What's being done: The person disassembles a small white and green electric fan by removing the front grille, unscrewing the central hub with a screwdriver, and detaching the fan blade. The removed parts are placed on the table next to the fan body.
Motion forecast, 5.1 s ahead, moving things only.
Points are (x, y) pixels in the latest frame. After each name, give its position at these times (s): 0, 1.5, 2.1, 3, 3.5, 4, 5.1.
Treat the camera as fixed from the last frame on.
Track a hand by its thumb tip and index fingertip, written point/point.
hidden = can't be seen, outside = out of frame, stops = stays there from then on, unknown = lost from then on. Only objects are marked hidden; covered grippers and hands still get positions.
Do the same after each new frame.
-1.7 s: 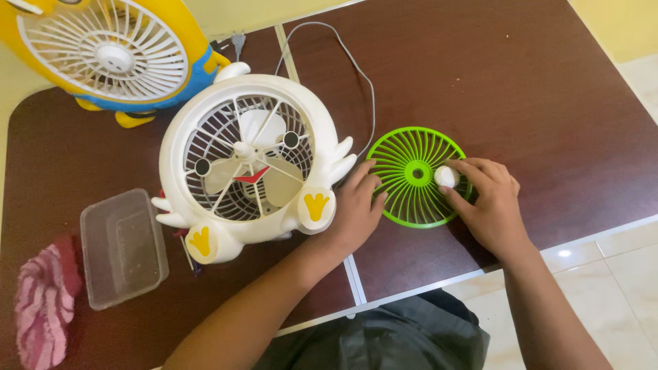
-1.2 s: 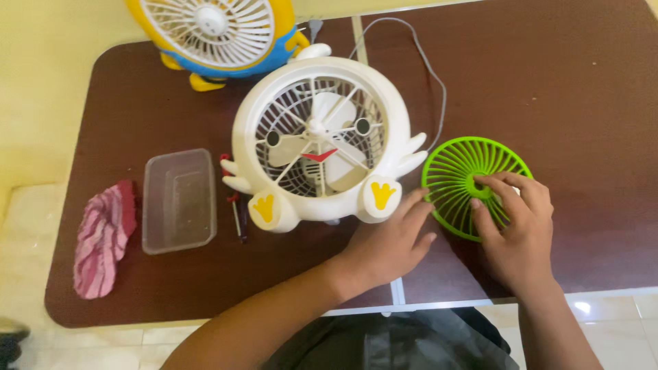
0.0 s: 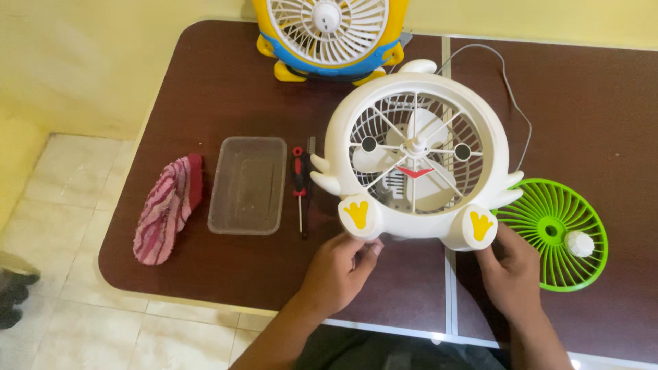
white duck-shaped fan: (415, 154) (447, 161) (443, 180) (438, 174) stops
red and black screwdriver: (299, 185) (299, 185) (299, 185) (299, 185) (294, 182) (300, 222) (305, 153)
left hand: (377, 252)/(378, 242) (358, 174)/(344, 142) (354, 176)/(345, 148) (292, 188)/(291, 183) (297, 171)/(287, 168) (301, 167)/(297, 153) (312, 135)/(317, 106)
right hand: (475, 236)/(477, 222) (520, 200)/(544, 153) (524, 197)/(528, 150) (376, 341)/(353, 290) (304, 264)/(303, 205) (308, 258)/(305, 201) (378, 360)/(344, 292)

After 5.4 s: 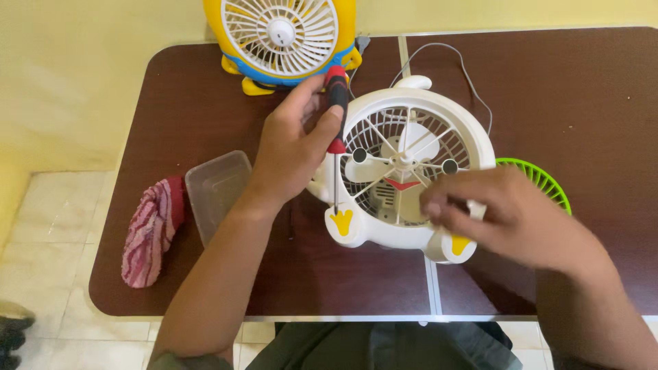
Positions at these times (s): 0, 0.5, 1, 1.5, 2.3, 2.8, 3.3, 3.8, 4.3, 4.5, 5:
white duck-shaped fan: (405, 166) (404, 177) (404, 182) (409, 179) stops
red and black screwdriver: (336, 128) (390, 95) (395, 90) (400, 90) (408, 97) (415, 108) (413, 110) (405, 113) (407, 108) (407, 101) (422, 105)
left hand: (338, 115)/(337, 85) (397, 84)/(383, 51) (408, 94)/(388, 50) (414, 100)/(391, 53) (421, 110)/(394, 60) (427, 124)/(426, 58) (420, 120)/(420, 82) (398, 91)/(424, 63) (397, 89)/(429, 74) (416, 101)/(420, 66) (421, 101)/(437, 72)
right hand: (430, 214)/(426, 212) (405, 177)/(402, 156) (410, 178)/(403, 160) (420, 172)/(406, 154) (418, 170)/(409, 148) (421, 172)/(412, 156) (417, 173)/(408, 153) (414, 173)/(402, 151) (414, 168)/(411, 154) (403, 171)/(409, 148) (406, 160)/(406, 140)

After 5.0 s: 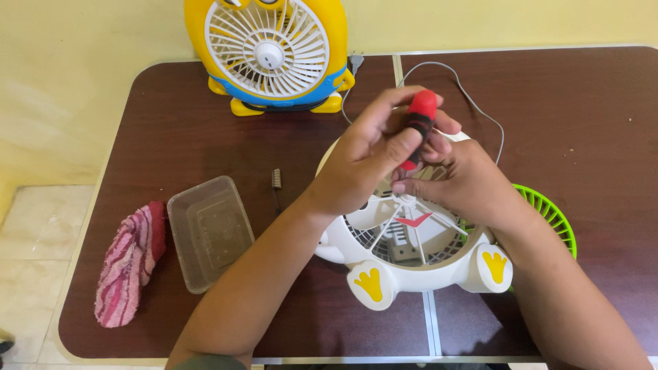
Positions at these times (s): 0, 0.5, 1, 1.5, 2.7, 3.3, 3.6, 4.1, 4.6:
red and black screwdriver: (415, 136) (415, 132) (411, 132) (408, 125) (400, 133) (396, 132) (405, 133) (399, 126) (404, 132)
left hand: (414, 134)/(430, 100) (411, 114)/(440, 94) (411, 124)/(442, 93) (423, 145)/(418, 94) (416, 150)/(403, 106) (418, 149)/(404, 104) (398, 135)/(421, 102) (411, 137)/(402, 91) (418, 153)/(402, 100)

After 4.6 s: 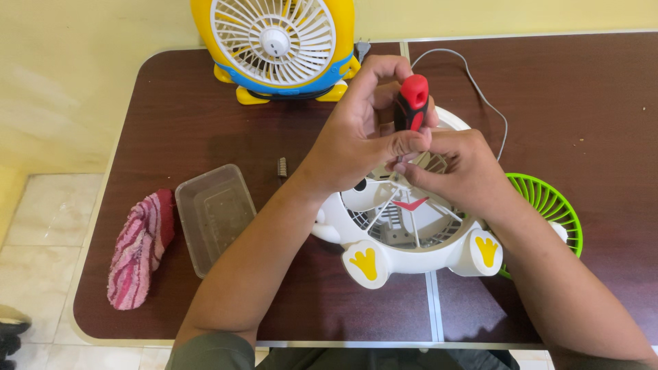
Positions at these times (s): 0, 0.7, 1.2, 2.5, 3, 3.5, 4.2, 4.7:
left hand: (425, 140)/(408, 87) (414, 131)/(415, 96) (420, 108)/(443, 84) (402, 126)/(415, 90) (408, 126)/(408, 85) (408, 136)/(418, 85) (419, 143)/(420, 90) (413, 139)/(424, 89)
right hand: (405, 172)/(395, 157) (403, 172)/(395, 160) (403, 167)/(407, 147) (399, 170)/(394, 156) stops

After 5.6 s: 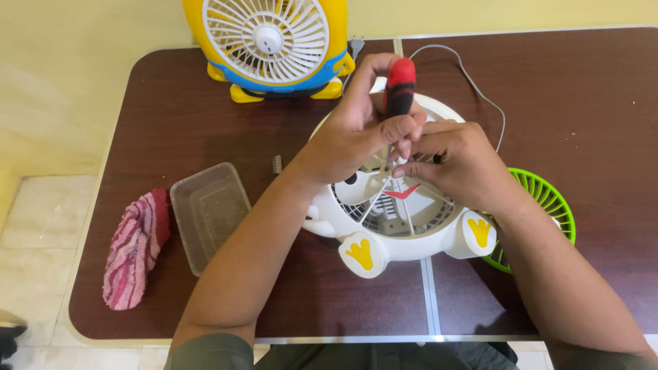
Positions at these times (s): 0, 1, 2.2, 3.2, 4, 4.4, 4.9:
red and black screwdriver: (398, 107) (399, 105) (388, 85) (414, 95) (419, 108) stops
left hand: (412, 122)/(414, 72) (415, 131)/(426, 95) (410, 91)/(408, 69) (435, 121)/(427, 85) (442, 144)/(422, 103) (425, 112)/(428, 82) (411, 104)/(426, 74)
right hand: (398, 178)/(399, 157) (400, 170)/(398, 156) (404, 152)/(401, 143) (420, 139)/(409, 121) (400, 154)/(405, 147) (400, 156)/(403, 142) (401, 153)/(399, 141)

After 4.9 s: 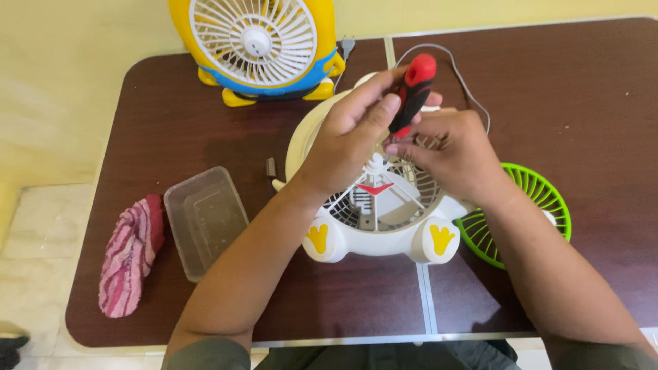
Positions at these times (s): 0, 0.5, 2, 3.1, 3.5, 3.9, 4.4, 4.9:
left hand: (397, 101)/(414, 71) (400, 104)/(413, 70) (406, 112)/(408, 63) (414, 120)/(414, 77) (423, 135)/(426, 86) (422, 135)/(409, 98) (412, 120)/(418, 86) (397, 115)/(420, 81)

